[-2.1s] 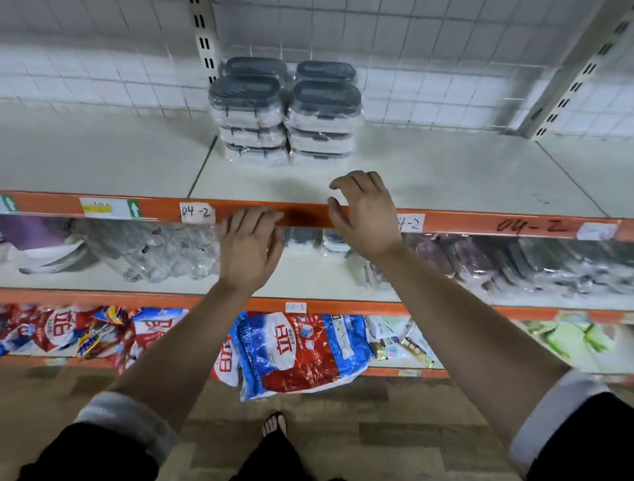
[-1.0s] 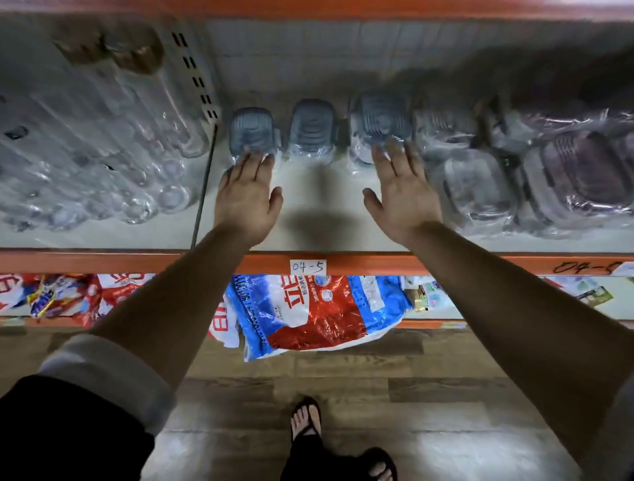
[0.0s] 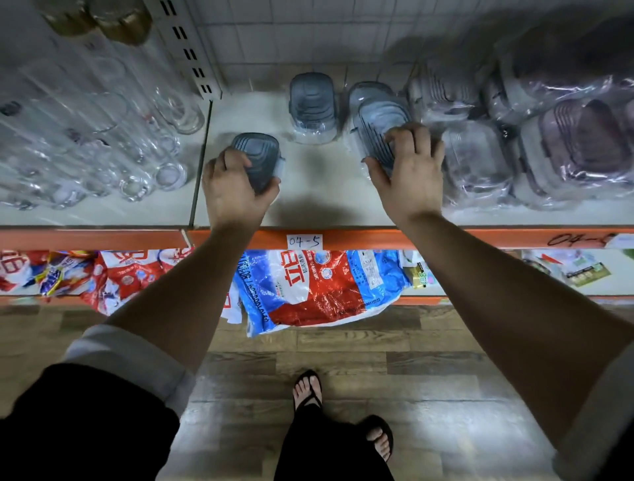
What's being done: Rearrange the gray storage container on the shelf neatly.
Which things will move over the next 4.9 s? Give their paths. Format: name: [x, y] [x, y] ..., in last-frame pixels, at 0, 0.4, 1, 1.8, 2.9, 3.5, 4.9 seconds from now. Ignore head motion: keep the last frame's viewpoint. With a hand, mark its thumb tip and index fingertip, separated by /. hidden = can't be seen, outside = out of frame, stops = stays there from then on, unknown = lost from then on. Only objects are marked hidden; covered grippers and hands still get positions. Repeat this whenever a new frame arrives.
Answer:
gray-lidded storage container: [256, 162] [289, 243] hidden hidden hidden hidden hidden
gray-lidded storage container: [383, 134] [457, 197] hidden hidden hidden hidden hidden
left hand: [275, 177]/[245, 165] [309, 268]/[262, 235] unknown
right hand: [371, 156]/[392, 137] [426, 233]/[454, 195] unknown

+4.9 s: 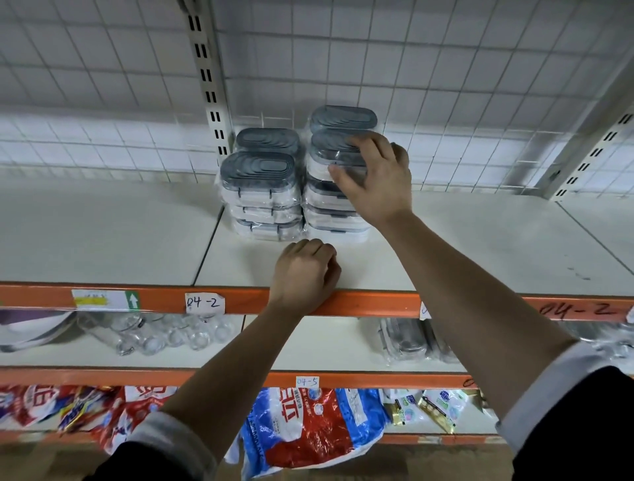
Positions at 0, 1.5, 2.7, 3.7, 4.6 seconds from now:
gray-lidded storage container: [325, 315] [325, 315] [302, 330] [360, 419] [308, 290]
gray-lidded storage container: [354, 316] [354, 316] [345, 319] [418, 385] [414, 300]
left hand: [325, 263]/[325, 264] [321, 375]/[320, 352] [310, 342]/[295, 334] [362, 429]/[333, 407] [311, 316]/[292, 282]
right hand: [333, 166]/[352, 140] [361, 382]/[361, 364] [336, 333]/[348, 322] [407, 403]/[419, 379] [428, 323]/[431, 294]

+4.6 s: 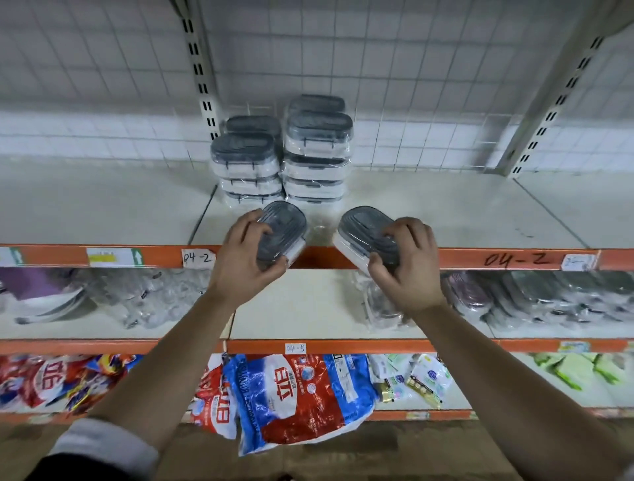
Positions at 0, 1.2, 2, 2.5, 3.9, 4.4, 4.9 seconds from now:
gray-lidded storage container: [280, 232] [231, 113] [257, 111] [247, 104] stops
gray-lidded storage container: [367, 238] [326, 216] [316, 214] [315, 215] [239, 128] stops
left hand: [285, 257]/[270, 233] [232, 114]/[213, 96] [254, 113]/[251, 96] [232, 187]/[230, 180] [228, 206]/[226, 216] [240, 207]/[240, 215] [328, 231]/[328, 225]
right hand: [376, 254]/[382, 236] [319, 213]/[330, 208] [310, 225]/[322, 207] [307, 225]/[322, 204] [220, 129]/[246, 119] [247, 117]/[257, 108] [379, 175]/[382, 165]

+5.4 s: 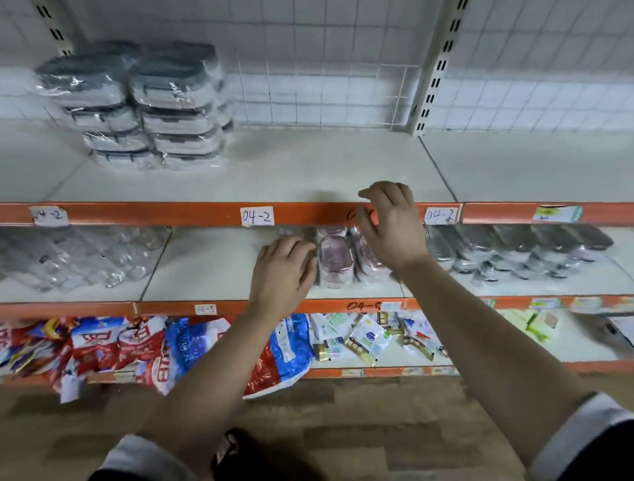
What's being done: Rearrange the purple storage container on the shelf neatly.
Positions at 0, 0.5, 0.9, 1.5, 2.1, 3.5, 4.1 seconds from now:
purple-lidded storage container: [336, 256] [336, 256] [336, 256] [330, 266] [332, 293] [267, 147] [265, 128]
purple-lidded storage container: [369, 254] [369, 254] [369, 254] [375, 251] [392, 273] [330, 149] [333, 148]
left hand: [312, 259]/[309, 253] [348, 289]/[344, 274] [351, 276]/[338, 255] [340, 284]/[329, 275] [345, 316]/[330, 303] [275, 152]/[259, 138] [259, 129]/[266, 121]
right hand: [364, 207]/[365, 198] [386, 270]/[387, 259] [373, 272]/[378, 255] [365, 263]/[375, 245] [383, 294]/[394, 274] [332, 168]/[344, 154] [330, 169]/[346, 152]

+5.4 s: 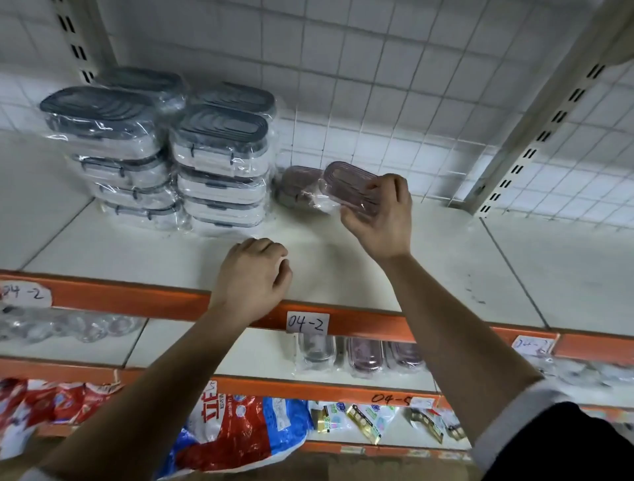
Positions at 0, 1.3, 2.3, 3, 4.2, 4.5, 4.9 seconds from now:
purple-lidded storage container: [352, 189] [309, 167] stops
purple-lidded storage container: [366, 354] [366, 354] [366, 354] [370, 353] [419, 426] [356, 339] [317, 267]
purple-lidded storage container: [406, 355] [406, 355] [406, 355] [405, 340] [540, 426] [481, 340] [415, 270]
left hand: [282, 265]/[278, 263] [327, 294]/[322, 279] [384, 388]/[376, 353] [378, 376]/[366, 357] outside/[407, 442] [369, 387]/[347, 353] [317, 293]/[310, 265]
right hand: [344, 210]/[366, 194] [399, 249]/[404, 227] [410, 393]/[414, 373] [391, 352]/[401, 331] [529, 468]/[544, 421] [491, 374]/[485, 335] [443, 300]/[421, 269]

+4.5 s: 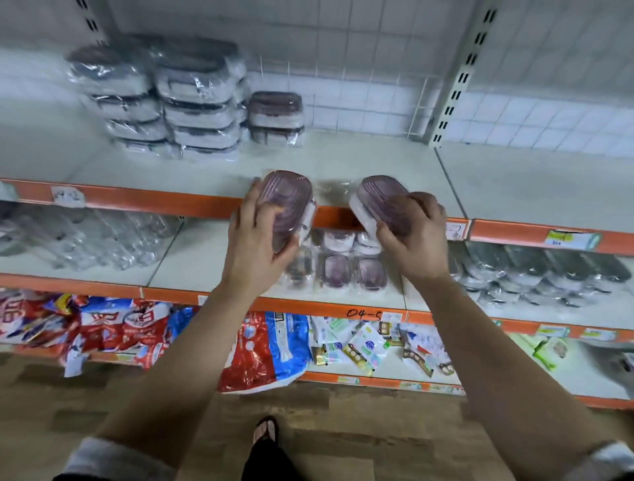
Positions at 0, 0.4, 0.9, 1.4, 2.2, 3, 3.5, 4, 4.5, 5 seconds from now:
purple-lidded storage container: [286, 206] [270, 172] [278, 150] [276, 145] [269, 158] [269, 158] [269, 158] hidden hidden hidden
purple-lidded storage container: [382, 206] [353, 174] [343, 164] [346, 168] [263, 122] [269, 127] [269, 127] hidden hidden hidden
left hand: [295, 238]/[280, 216] [267, 186]/[263, 168] [282, 157]/[272, 147] [277, 152]/[273, 137] [243, 164]/[242, 172] [272, 178]/[273, 178] [356, 264]/[351, 260] [349, 297]/[343, 282] [352, 284]/[343, 272] [348, 287]/[342, 279]
right hand: [383, 225]/[389, 206] [372, 195]/[358, 175] [338, 170]/[356, 166] [339, 180]/[357, 170] [261, 130]/[272, 124] [316, 145]/[321, 134] [401, 243]/[399, 237] [377, 297]/[381, 285] [366, 293]/[374, 282] [364, 281]/[377, 272]

